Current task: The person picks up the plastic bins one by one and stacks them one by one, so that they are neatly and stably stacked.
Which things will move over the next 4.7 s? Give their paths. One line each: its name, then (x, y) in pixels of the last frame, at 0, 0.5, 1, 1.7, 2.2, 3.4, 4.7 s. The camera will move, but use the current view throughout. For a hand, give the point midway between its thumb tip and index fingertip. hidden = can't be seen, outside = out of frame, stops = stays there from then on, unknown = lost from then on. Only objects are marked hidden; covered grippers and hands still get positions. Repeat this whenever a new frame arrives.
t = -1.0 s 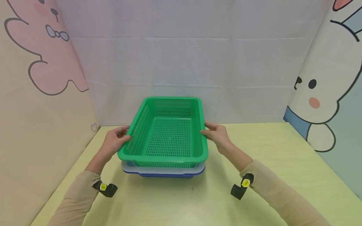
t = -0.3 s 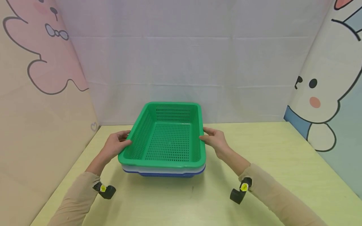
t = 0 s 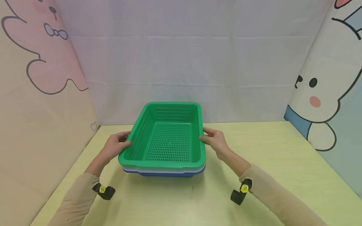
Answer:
green perforated plastic bin: (168, 136) (168, 137) (168, 137) (168, 138) (173, 138) (188, 138) (199, 138)
white plastic bin: (163, 170) (163, 170) (163, 170) (164, 172) (169, 172) (188, 173) (201, 173)
blue plastic bin: (165, 175) (165, 175) (165, 175) (165, 175) (170, 176) (188, 176) (200, 176)
left hand: (129, 137) (129, 138) (130, 140) (131, 140) (137, 141) (152, 141) (164, 141)
right hand: (201, 133) (199, 134) (200, 135) (199, 136) (206, 137) (222, 136) (233, 135)

